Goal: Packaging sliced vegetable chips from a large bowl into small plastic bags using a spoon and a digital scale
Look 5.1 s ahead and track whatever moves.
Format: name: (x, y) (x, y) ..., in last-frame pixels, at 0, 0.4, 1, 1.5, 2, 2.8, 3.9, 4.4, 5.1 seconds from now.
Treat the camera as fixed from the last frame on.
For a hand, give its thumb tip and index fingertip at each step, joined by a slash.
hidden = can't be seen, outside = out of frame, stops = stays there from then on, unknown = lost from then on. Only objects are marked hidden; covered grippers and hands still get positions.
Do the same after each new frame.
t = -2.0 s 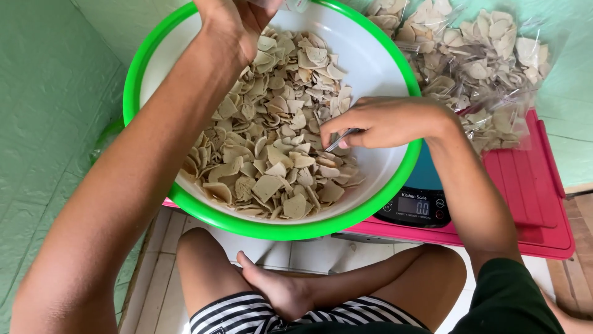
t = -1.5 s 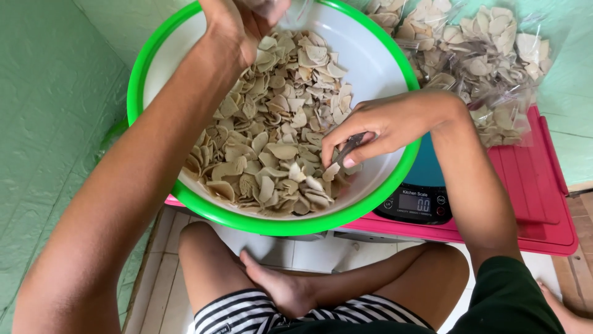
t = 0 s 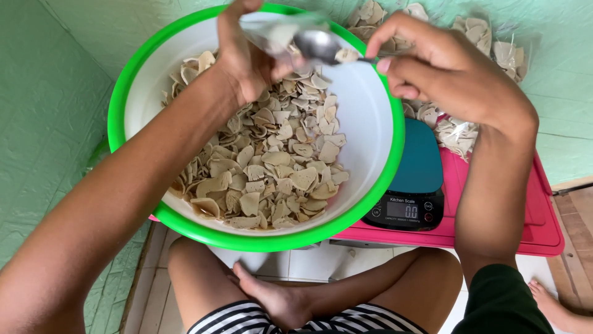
metal spoon: (350, 56) (340, 101) (314, 149) (325, 163) (338, 136) (350, 55) (311, 170) (328, 135) (358, 94)
small clear bag of chips: (283, 37) (246, 14) (259, 23) (264, 25) (275, 33) (289, 54) (272, 30) (284, 60) (289, 59)
left hand: (258, 3)/(295, 32) outside outside outside/(248, 11) outside/(284, 17) outside/(309, 31) (216, 6)/(247, 17) (257, 6)/(285, 34) (266, 6)/(291, 39)
right hand: (380, 65)/(369, 64) (367, 90)/(347, 100) (329, 139)/(311, 158) (331, 171)/(314, 176) (355, 134)/(334, 139) (382, 62)/(359, 55) (323, 167)/(305, 174) (348, 137)/(321, 136) (388, 96)/(362, 92)

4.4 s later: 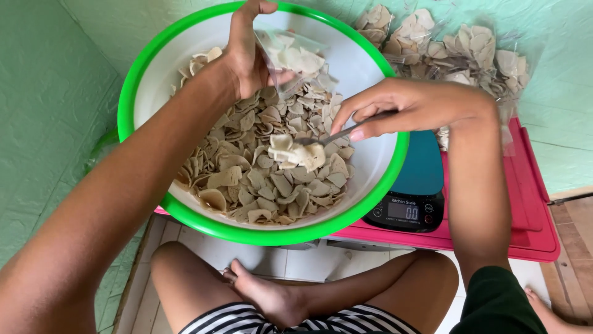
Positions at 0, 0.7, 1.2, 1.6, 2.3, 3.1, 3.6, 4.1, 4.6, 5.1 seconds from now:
metal spoon: (335, 136) (366, 97) (379, 85) (348, 80) (374, 12) (437, 20) (382, 66) (342, 99) (307, 143) (324, 125)
small clear bag of chips: (293, 60) (298, 60) (294, 59) (305, 65) (297, 40) (350, 66) (342, 75) (286, 21) (298, 25) (309, 39)
left hand: (270, 7)/(295, 35) (279, 7)/(301, 40) (277, 9)/(293, 35) (292, 17)/(306, 49) outside/(292, 19) (324, 82)/(331, 28) (342, 99)/(341, 85) (296, 11)/outside (304, 31)/(297, 18) (316, 62)/(309, 34)
right hand: (355, 139)/(328, 137) (395, 100)/(370, 96) (413, 89)/(390, 79) (371, 84)/(345, 81) (374, 39)/(371, 53) (370, 33)/(396, 19) (399, 9)/(396, 18) (372, 91)/(354, 95) (323, 133)/(309, 142) (341, 117)/(322, 122)

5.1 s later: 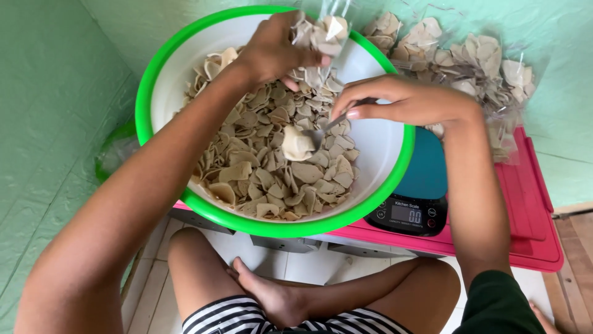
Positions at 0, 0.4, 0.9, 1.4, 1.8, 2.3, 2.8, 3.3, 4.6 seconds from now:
metal spoon: (334, 123) (403, 52) outside (365, 28) (362, 52) (381, 59) (533, 35) (481, 133) (340, 280)
small clear bag of chips: (322, 39) (315, 91) (318, 43) (331, 60) (334, 63) (352, 68) (467, 85) (455, 147) (448, 166)
left hand: (328, 62)/(321, 34) (312, 110)/(318, 72) (329, 65)/(327, 25) (342, 76)/(337, 25) (334, 68)/(344, 26) (356, 66)/(368, 51) (358, 30)/(352, 38) (356, 14)/(361, 17) (411, 114)/(396, 86)
right hand: (351, 116)/(332, 120) (432, 53)/(410, 47) (400, 17)/outside (363, 31)/(364, 24) (357, 65)/(360, 38) (394, 56)/(384, 49) (539, 31)/(550, 35) (483, 132)/(477, 123) (339, 262)/(345, 275)

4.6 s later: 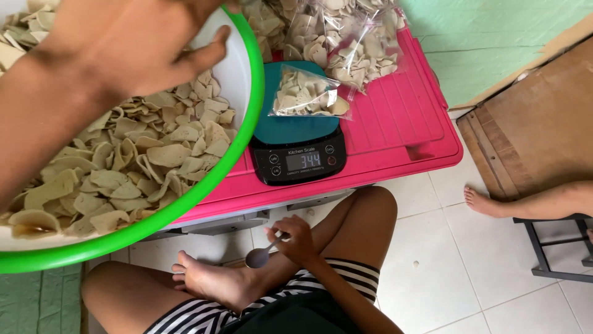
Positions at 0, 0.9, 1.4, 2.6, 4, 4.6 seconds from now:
metal spoon: (272, 246) (256, 233) (254, 235) (235, 48) outside outside
small clear bag of chips: (308, 94) (308, 97) (341, 80) (128, 47) (84, 19) outside
left hand: (235, 42)/(209, 11) (305, 132)/(297, 96) (321, 106)/(303, 73) (135, 83)/(117, 38) (109, 43)/(97, 3) (159, 54)/outside
right hand: (266, 229)/(277, 238) (260, 223)/(271, 234) (257, 224)/(268, 235) (275, 55)/(262, 60) outside outside

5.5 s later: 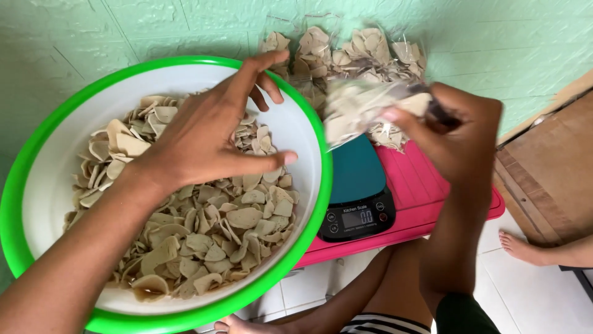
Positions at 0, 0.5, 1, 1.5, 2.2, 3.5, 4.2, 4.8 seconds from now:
metal spoon: (435, 109) (389, 176) (452, 211) (405, 202) (418, 176) (415, 174) (429, 186) (432, 197)
small clear bag of chips: (366, 109) (352, 160) (355, 162) (356, 163) (355, 164) (355, 163) (357, 170) (361, 170)
left hand: (291, 161)/(283, 57) (281, 150)/(282, 77) (275, 150)/(283, 82) (271, 140)/(272, 83) (262, 122)/(239, 110) stops
right hand: (382, 115)/(420, 134) (365, 183)/(383, 150) (413, 207)/(435, 179) (368, 200)/(381, 182) (381, 180)/(389, 168) (383, 162)/(387, 165) (391, 192)/(400, 178) (393, 207)/(403, 182)

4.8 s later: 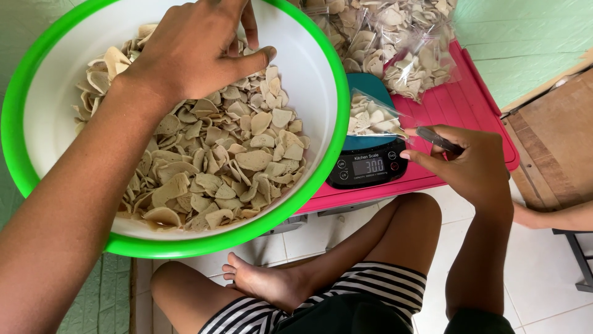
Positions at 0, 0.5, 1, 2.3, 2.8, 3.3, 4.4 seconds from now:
metal spoon: (449, 146) (447, 149) (440, 146) (479, 63) (408, 69) (293, 80) (332, 81)
small clear bag of chips: (374, 117) (374, 117) (372, 119) (437, 69) (444, 75) hidden hidden
left hand: (270, 57)/(247, 43) (269, 58)/(251, 35) (274, 63)/(252, 36) (236, 66)/outside unknown
right hand: (407, 156)/(419, 131) (405, 158)/(416, 140) (399, 144)/(406, 125) (463, 37)/(453, 37) (494, 30)/(488, 7) (329, 50)/(308, 62) (362, 69)/(315, 25)

